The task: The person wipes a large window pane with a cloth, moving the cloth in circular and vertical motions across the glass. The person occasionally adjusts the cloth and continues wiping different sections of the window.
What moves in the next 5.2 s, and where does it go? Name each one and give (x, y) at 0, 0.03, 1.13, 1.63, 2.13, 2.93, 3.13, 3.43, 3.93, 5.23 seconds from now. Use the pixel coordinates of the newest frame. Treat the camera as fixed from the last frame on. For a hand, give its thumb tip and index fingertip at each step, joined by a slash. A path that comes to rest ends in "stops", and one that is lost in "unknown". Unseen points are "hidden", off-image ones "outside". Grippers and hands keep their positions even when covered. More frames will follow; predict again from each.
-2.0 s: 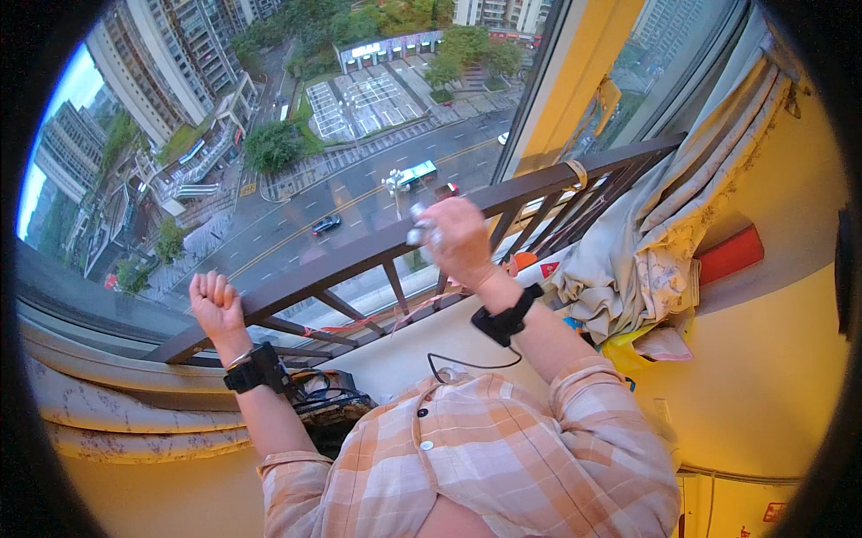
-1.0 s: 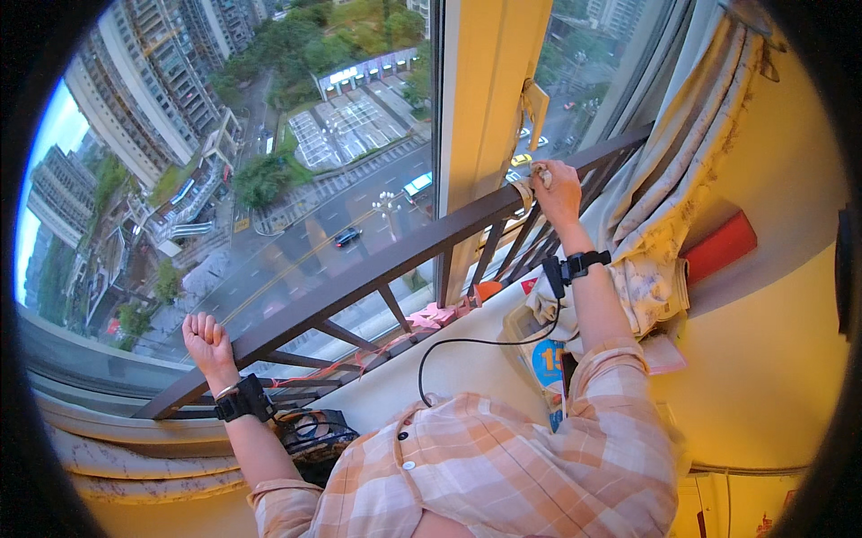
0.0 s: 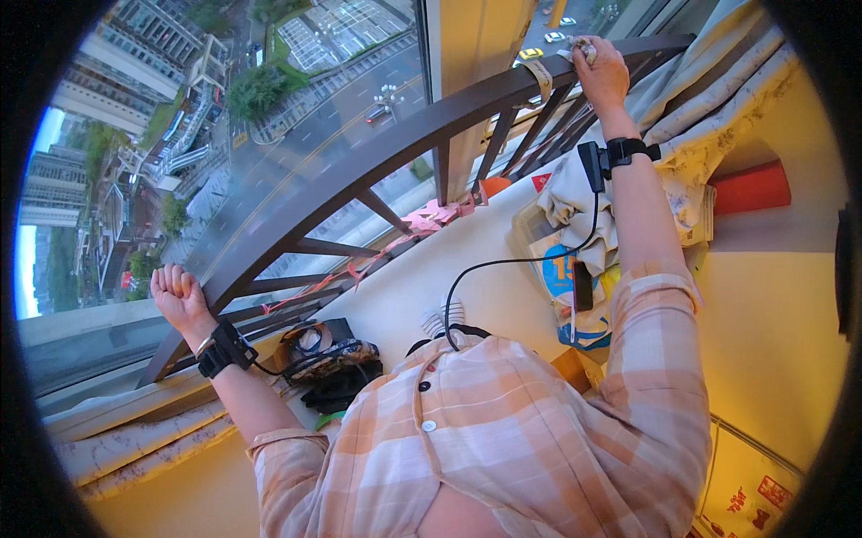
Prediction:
crumpled white cloth: (585, 51) (584, 52) (665, 40) (687, 44) (658, 42) (540, 70) (485, 93) (418, 130) (500, 26) outside
left hand: (153, 267)/(163, 290) (153, 267)/(163, 290) (349, 89)/(355, 115) (331, 111)/(341, 135) (342, 95)/(351, 120) (335, 94)/(344, 122) (279, 134)/(288, 162) (259, 146)/(270, 173) (266, 143)/(278, 168) (266, 145)/(278, 170)
right hand: (572, 48)/(580, 39) (573, 47)/(581, 38) (665, 42)/(669, 36) (687, 43)/(693, 43) (659, 46)/(664, 40) (545, 77)/(546, 61) (492, 102)/(492, 84) (430, 144)/(425, 125) (498, 36)/(500, 17) outside

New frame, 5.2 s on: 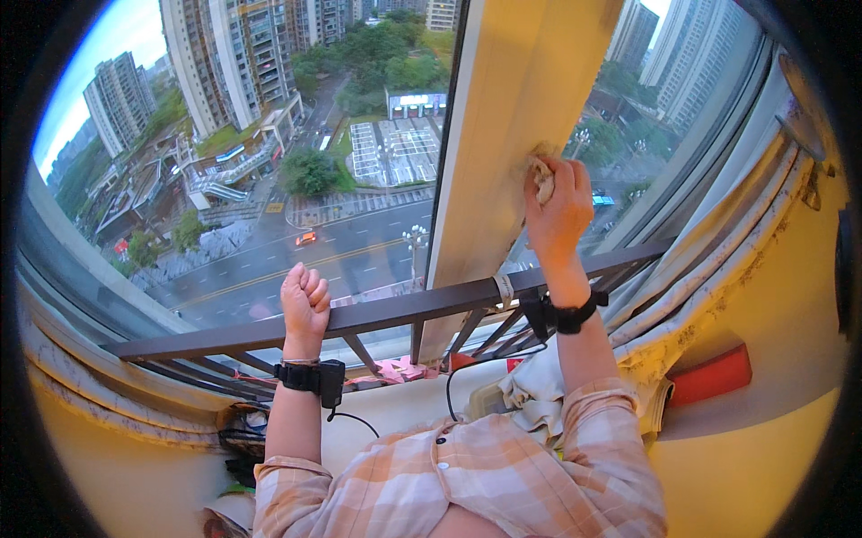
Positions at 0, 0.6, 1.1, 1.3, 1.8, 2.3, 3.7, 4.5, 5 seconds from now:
crumpled white cloth: (540, 176) (565, 164) (562, 167) (554, 169) (565, 141) (529, 138) outside (432, 107) (429, 189)
right hand: (534, 181)/(539, 168) (551, 162)/(563, 153) (556, 163)/(565, 151) (549, 167)/(555, 154) (550, 140)/(561, 128) (517, 128)/(535, 107) outside (445, 108)/(444, 106) (439, 204)/(439, 203)

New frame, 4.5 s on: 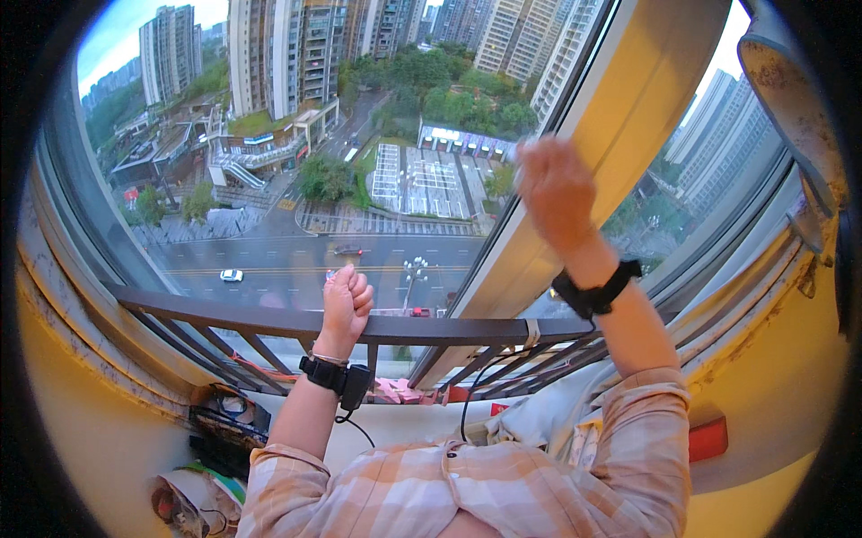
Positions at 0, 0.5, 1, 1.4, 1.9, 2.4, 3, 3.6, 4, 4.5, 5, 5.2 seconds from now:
crumpled white cloth: (519, 159) (489, 228) (452, 301) (497, 315) (333, 309) (203, 293) (198, 293) (141, 277) (122, 266) (110, 274) (99, 281) (97, 280)
floral curtain with grey lining: (94, 343) (94, 343) (94, 343) (94, 343) (94, 343) (94, 343) (94, 343) (94, 343) (94, 343) (39, 272) hidden hidden
left hand: (350, 263)/(345, 288) (351, 261)/(346, 285) (352, 259)/(347, 284) (355, 258)/(350, 283) (251, 365)/(251, 391) (187, 463)/(196, 482) (198, 519)/(211, 532) (150, 498)/(158, 513) (104, 412)/(106, 432) (95, 277)/(90, 297) (61, 269)/(59, 285) (62, 271)/(59, 286)
right hand: (528, 162)/(530, 161) (494, 243)/(496, 243) (463, 292)/(466, 293) (490, 313)/(502, 303) (334, 310)/(337, 299) (202, 296)/(207, 290) (195, 298)/(201, 285) (139, 278)/(147, 272) (124, 279)/(123, 272) (105, 292)/(104, 291) (102, 289)/(103, 288) (101, 285)/(102, 284)

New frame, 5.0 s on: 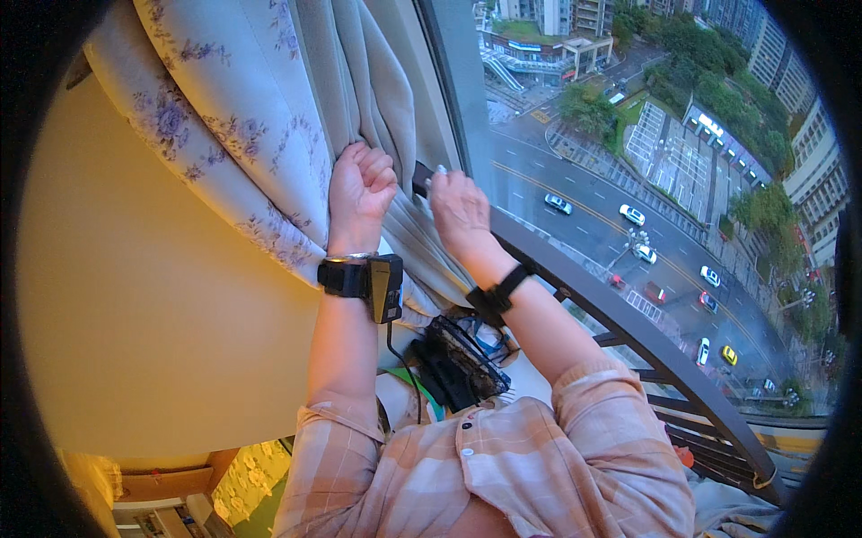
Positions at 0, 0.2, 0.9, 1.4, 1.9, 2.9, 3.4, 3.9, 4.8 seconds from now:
crumpled white cloth: (436, 175) (429, 170) (488, 201) (668, 322) (659, 316) (772, 454) (783, 470) (782, 468) hidden
floral curtain with grey lining: (269, 134) (260, 146) (259, 211) (227, 293) outside stops
left hand: (365, 138)/(355, 162) (364, 140)/(354, 164) (374, 133)/(368, 156) (430, 156)/(418, 179) (583, 258)/(563, 285) (753, 350)/(741, 370) (754, 341)/(742, 359) (745, 340)/(735, 360) (772, 399)/(763, 414)
right hand: (441, 189)/(441, 187) (435, 180)/(436, 178) (494, 205)/(497, 207) (667, 319)/(674, 330) (662, 322)/(665, 327) (770, 454)/(775, 456) (784, 473)/(780, 472) (783, 466)/(785, 467) unknown

